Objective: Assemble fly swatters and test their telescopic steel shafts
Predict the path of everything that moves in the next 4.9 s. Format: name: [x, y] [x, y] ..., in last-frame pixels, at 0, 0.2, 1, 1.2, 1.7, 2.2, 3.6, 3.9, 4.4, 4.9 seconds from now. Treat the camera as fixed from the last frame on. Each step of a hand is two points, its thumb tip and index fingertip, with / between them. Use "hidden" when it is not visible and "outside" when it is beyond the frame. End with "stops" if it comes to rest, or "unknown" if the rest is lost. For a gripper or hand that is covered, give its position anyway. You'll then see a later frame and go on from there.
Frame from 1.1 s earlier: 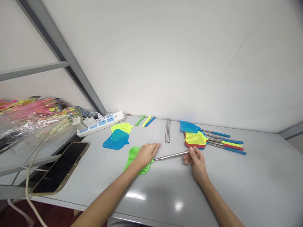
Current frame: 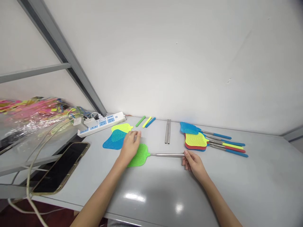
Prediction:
green fly swatter with steel shaft: [147, 154] [146, 154] [146, 156] [146, 155] [146, 155] [149, 158] [154, 156] stops
left hand: [142, 135]/[142, 138] [109, 141]/[104, 139] unknown
right hand: [186, 152]/[183, 160] [186, 152]/[183, 160] [185, 153]/[183, 161] [185, 153]/[183, 161] [185, 153]/[183, 161] [187, 155]/[184, 162] [187, 160]/[184, 168] [186, 159]/[183, 166] [186, 158]/[183, 166] [185, 163]/[183, 169]

